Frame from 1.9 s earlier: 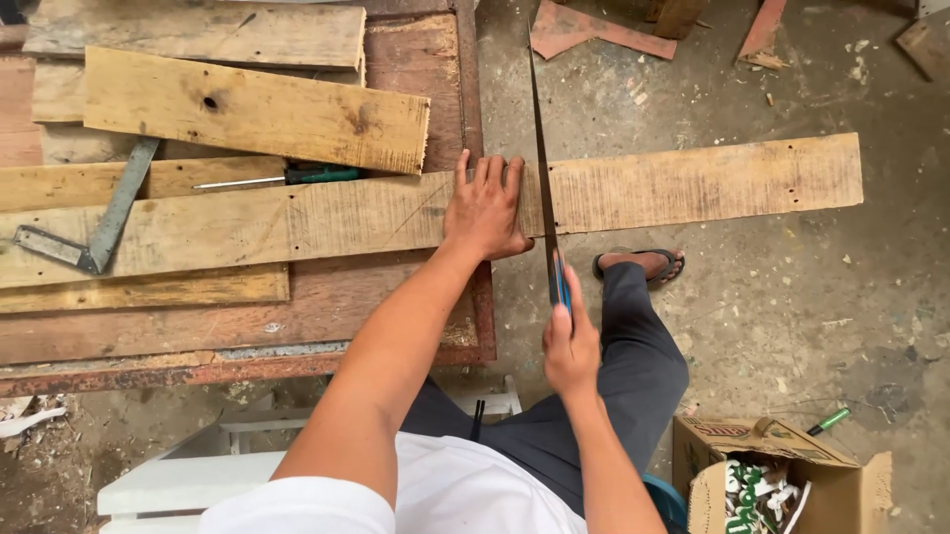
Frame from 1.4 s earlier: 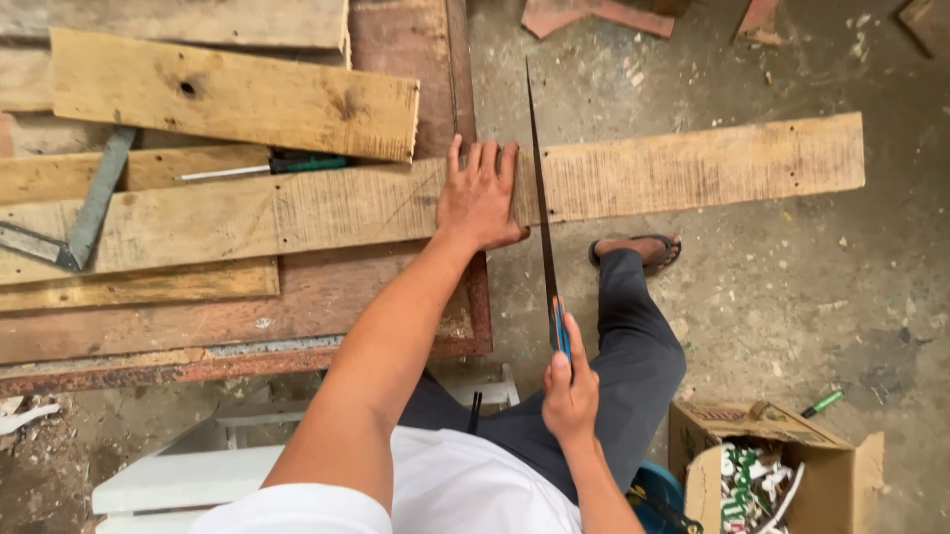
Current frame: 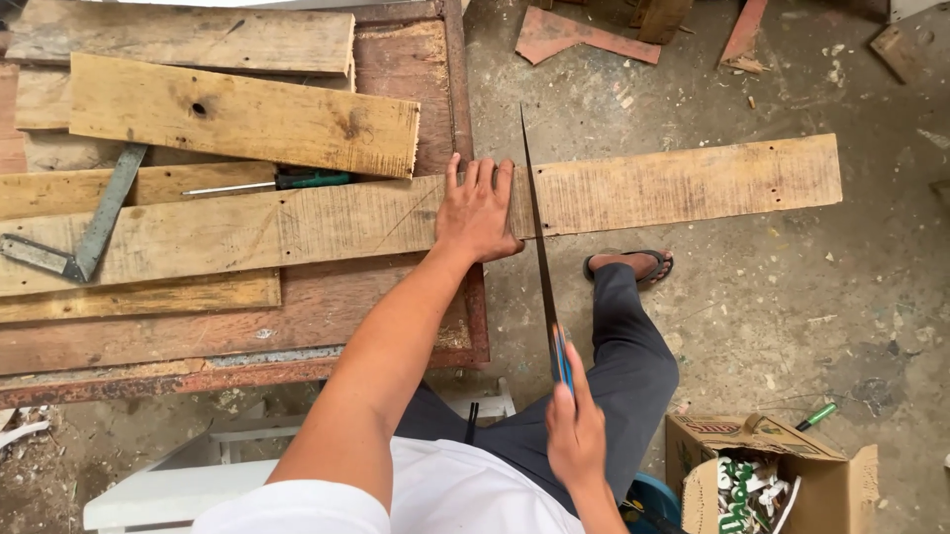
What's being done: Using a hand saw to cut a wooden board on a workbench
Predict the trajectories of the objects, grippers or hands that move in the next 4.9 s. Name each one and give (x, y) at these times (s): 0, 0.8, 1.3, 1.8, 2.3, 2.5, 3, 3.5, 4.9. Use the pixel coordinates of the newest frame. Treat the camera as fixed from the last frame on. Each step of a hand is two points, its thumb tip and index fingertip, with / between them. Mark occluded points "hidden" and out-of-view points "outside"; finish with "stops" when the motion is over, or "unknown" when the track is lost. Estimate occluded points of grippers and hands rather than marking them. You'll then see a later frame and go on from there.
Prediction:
hand saw with blue and orange handle: (546, 294) (547, 207) (549, 208) (543, 196) (537, 183) (536, 180) (537, 179) (542, 219) (547, 216)
right hand: (562, 386)/(569, 346) (563, 221)/(570, 177) (573, 268)/(577, 225) unknown

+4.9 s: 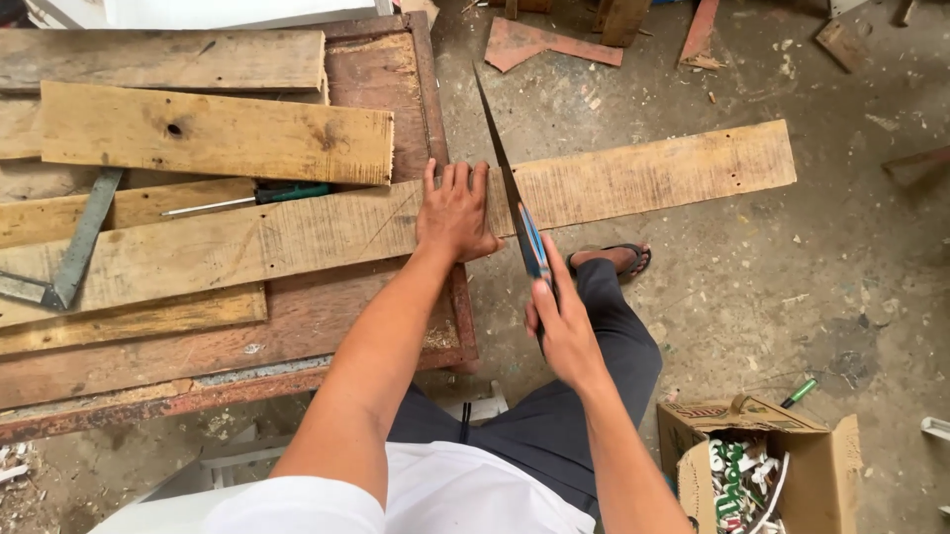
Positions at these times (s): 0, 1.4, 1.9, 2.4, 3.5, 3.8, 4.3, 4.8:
hand saw with blue and orange handle: (518, 211) (557, 351) (504, 176) (543, 329) (525, 266) (555, 349) (509, 187) (552, 352)
right hand: (541, 282)/(539, 240) (587, 454)/(590, 410) (521, 234)/(518, 201) (569, 434)/(568, 394) (553, 361)/(541, 320) (593, 446)/(580, 394) (523, 235)/(518, 200) (581, 440)/(577, 399)

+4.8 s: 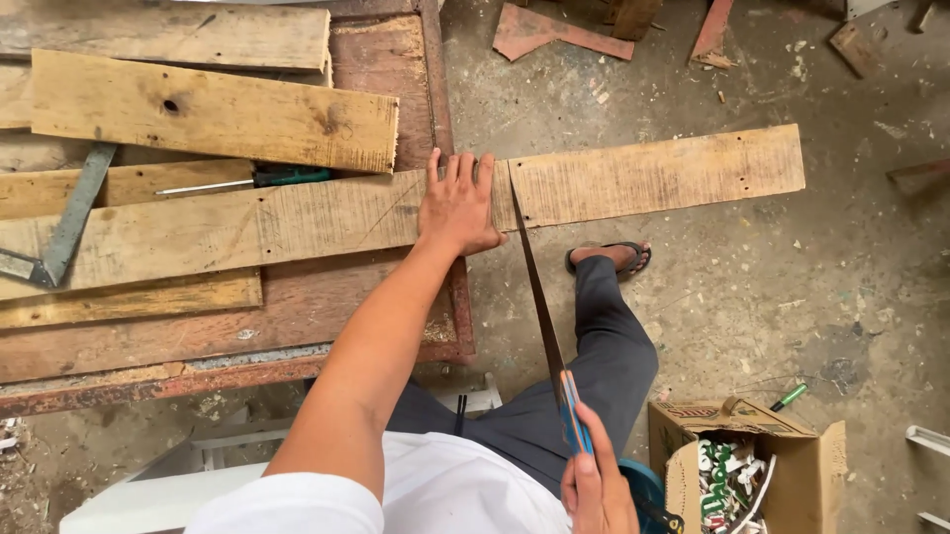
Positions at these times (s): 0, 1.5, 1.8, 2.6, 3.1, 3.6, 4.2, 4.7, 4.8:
hand saw with blue and orange handle: (552, 353) (521, 219) (516, 190) (520, 201) (519, 199) (520, 207) (520, 198) (519, 205) (520, 225)
right hand: (578, 443)/(576, 401) (541, 314)/(546, 275) (532, 282)/(540, 241) (525, 296)/(539, 262) (523, 307)/(536, 274) (525, 305)/(536, 274) (525, 292)/(537, 260) (523, 299)/(536, 267) (525, 320)/(537, 289)

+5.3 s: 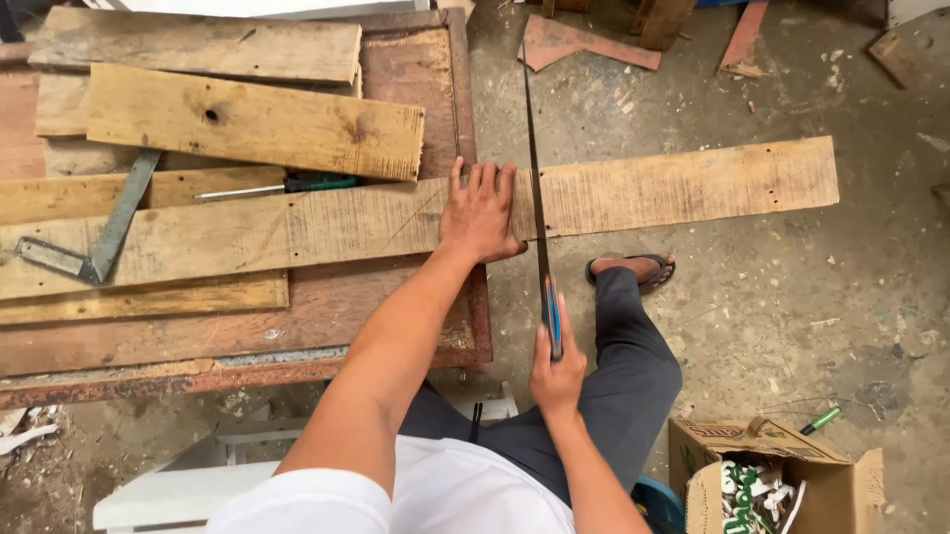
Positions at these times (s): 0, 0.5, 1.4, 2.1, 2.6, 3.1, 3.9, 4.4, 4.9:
hand saw with blue and orange handle: (540, 237) (540, 206) (576, 306) (550, 262) (550, 258) (545, 240) (545, 199) (567, 324) (556, 238)
right hand: (543, 327)/(557, 296) (541, 285)/(565, 244) (611, 419)/(613, 362) (565, 371)/(571, 326) (566, 365)/(574, 320) (557, 344)/(566, 300) (557, 244)/(563, 207) (589, 438)/(594, 382) (575, 296)/(573, 258)

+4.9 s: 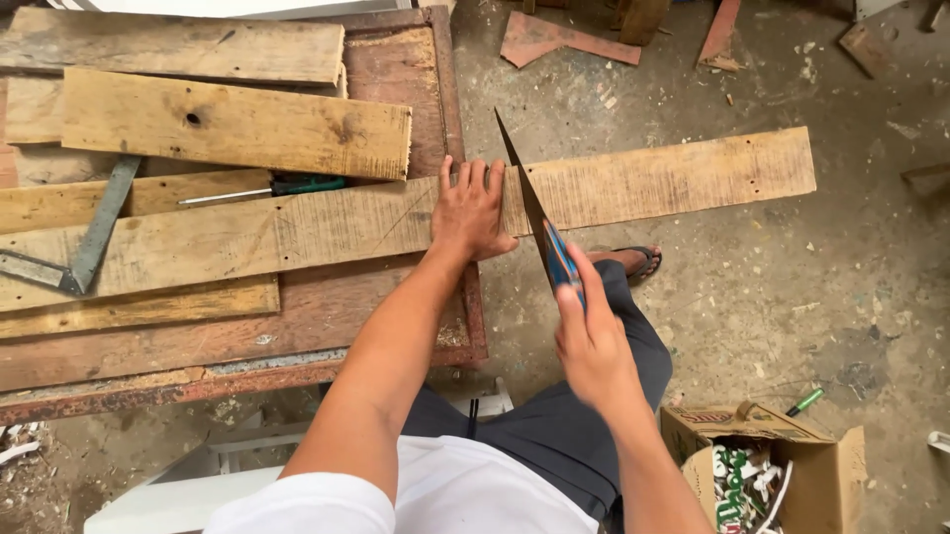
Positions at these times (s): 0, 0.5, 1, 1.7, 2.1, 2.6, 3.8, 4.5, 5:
hand saw with blue and orange handle: (545, 237) (536, 209) (584, 349) (528, 195) (555, 345) hidden hidden (531, 181) (534, 188)
right hand: (566, 293)/(562, 255) (561, 268)/(555, 231) (632, 442)/(631, 385) (544, 287)/(548, 250) (583, 450)/(588, 403) unknown

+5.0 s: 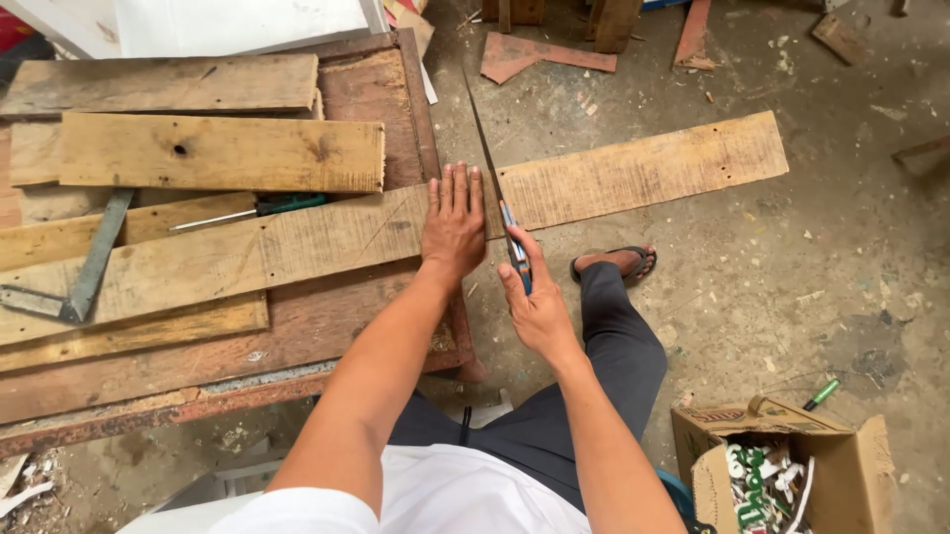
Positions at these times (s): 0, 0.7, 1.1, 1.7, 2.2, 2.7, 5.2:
hand saw with blue and orange handle: (497, 193) (555, 379) (500, 200) (555, 389) (494, 188) hidden hidden
right hand: (502, 269)/(508, 234) (560, 475)/(576, 438) (510, 290)/(518, 247) (560, 483)/(580, 448) (505, 279)/(514, 235) unknown

